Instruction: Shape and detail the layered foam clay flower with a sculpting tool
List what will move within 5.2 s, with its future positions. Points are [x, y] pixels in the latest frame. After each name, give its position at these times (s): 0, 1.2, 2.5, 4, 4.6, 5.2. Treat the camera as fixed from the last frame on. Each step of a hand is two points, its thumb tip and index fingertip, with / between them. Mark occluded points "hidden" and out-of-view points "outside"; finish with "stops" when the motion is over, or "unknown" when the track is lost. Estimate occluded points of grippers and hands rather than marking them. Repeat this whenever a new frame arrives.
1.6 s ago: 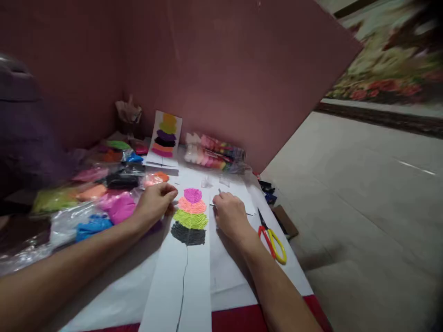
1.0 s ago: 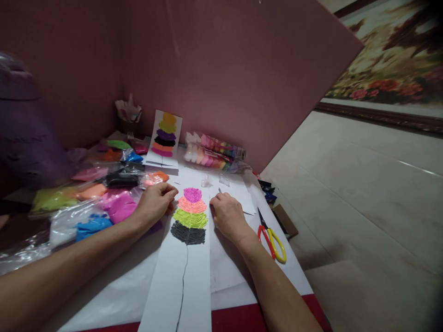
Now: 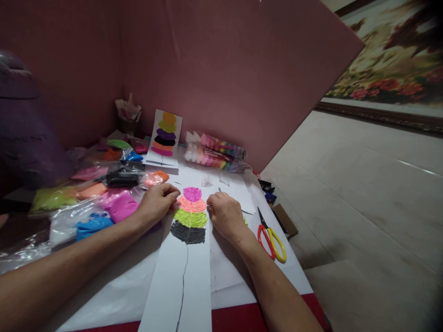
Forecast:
white paper strip with layered clay flower: [186, 250] [186, 250] [186, 250] [199, 250] stops
thin needle-like sculpting tool: [208, 203] [207, 201] hidden [211, 192] stops
left hand: [180, 194]/[181, 195] [182, 195]/[181, 195] [184, 191]/[180, 198] [185, 183]/[180, 196] [188, 190]/[184, 195] [184, 186]/[187, 192]
right hand: [213, 206]/[210, 207] [217, 203]/[206, 204] [211, 202]/[215, 211] [214, 192]/[212, 198] stops

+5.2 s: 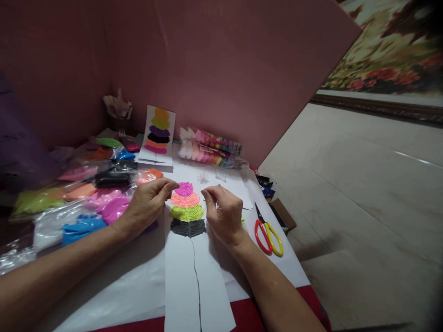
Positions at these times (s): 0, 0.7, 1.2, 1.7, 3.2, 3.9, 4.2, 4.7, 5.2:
thin needle-like sculpting tool: [202, 191] [200, 193] [199, 193] [199, 193] [197, 195] [196, 195] [196, 195] [193, 198] [193, 199]
left hand: [176, 184]/[179, 190] [180, 190]/[183, 188] [179, 187]/[181, 194] [183, 190]/[177, 198] [182, 190]/[177, 203] [184, 195]/[182, 199] [184, 197]/[183, 199] stops
right hand: [206, 192]/[203, 196] [203, 192]/[201, 197] [202, 193]/[200, 198] [202, 194]/[201, 198] [200, 195]/[199, 199] [200, 196]/[198, 200] [200, 196]/[198, 200] [197, 200]/[195, 203] [196, 200]/[195, 204]

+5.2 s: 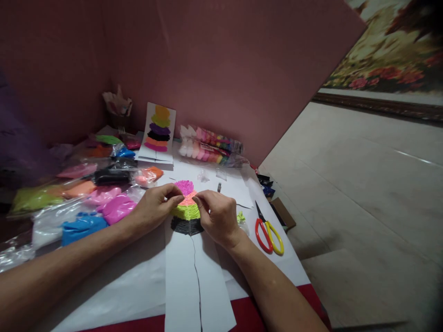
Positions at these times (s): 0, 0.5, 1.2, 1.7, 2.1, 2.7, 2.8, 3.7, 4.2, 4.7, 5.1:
left hand: [184, 196]/[183, 200] [181, 193]/[180, 197] [184, 194]/[181, 196] [185, 199]/[181, 195] [185, 191]/[178, 203] [184, 197]/[183, 194] [184, 198]/[182, 196] [186, 200]/[183, 198] [190, 202]/[180, 205] [189, 201]/[176, 211] [190, 202]/[177, 213]
right hand: [196, 198]/[196, 202] [196, 198]/[195, 201] [197, 198]/[196, 201] [197, 198]/[195, 201] [197, 198]/[196, 201] [196, 198]/[195, 202] [196, 198]/[195, 202] [195, 198]/[195, 203] [194, 201]/[194, 205] [193, 205]/[194, 210] [194, 209]/[193, 213]

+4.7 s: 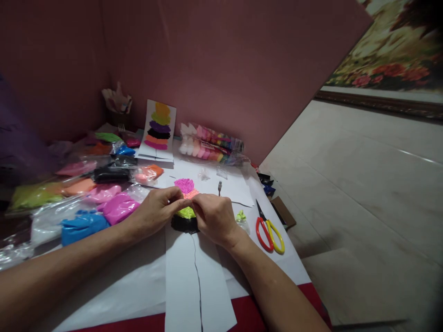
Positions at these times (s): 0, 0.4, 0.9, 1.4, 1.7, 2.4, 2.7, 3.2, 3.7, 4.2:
left hand: [189, 199]/[177, 209] [190, 200]/[177, 211] [189, 198]/[181, 207] [184, 200]/[185, 199] [185, 195]/[184, 203] [188, 197]/[186, 205] [190, 198]/[184, 210] [189, 199]/[183, 210] [190, 198]/[188, 201] [189, 201]/[188, 202]
right hand: [193, 204]/[194, 208] [194, 208]/[194, 211] [192, 207]/[192, 210] [200, 206]/[194, 206] [199, 203]/[191, 200] [191, 203]/[193, 203] [187, 206]/[187, 203] [192, 203]/[189, 202] stops

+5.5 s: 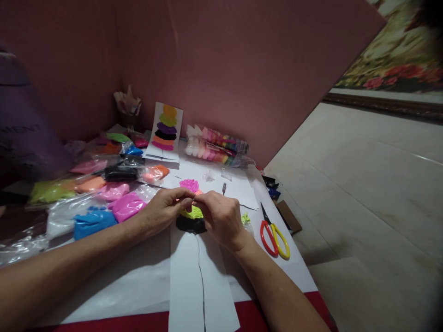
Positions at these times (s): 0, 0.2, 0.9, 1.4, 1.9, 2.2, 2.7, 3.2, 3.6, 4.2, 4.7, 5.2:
left hand: [195, 199]/[198, 203] [195, 200]/[194, 208] [196, 198]/[191, 209] [195, 199]/[195, 207] [195, 199]/[192, 207] [195, 203]/[192, 209] [195, 200]/[192, 208] [194, 199]/[190, 211] [195, 198]/[195, 205] stops

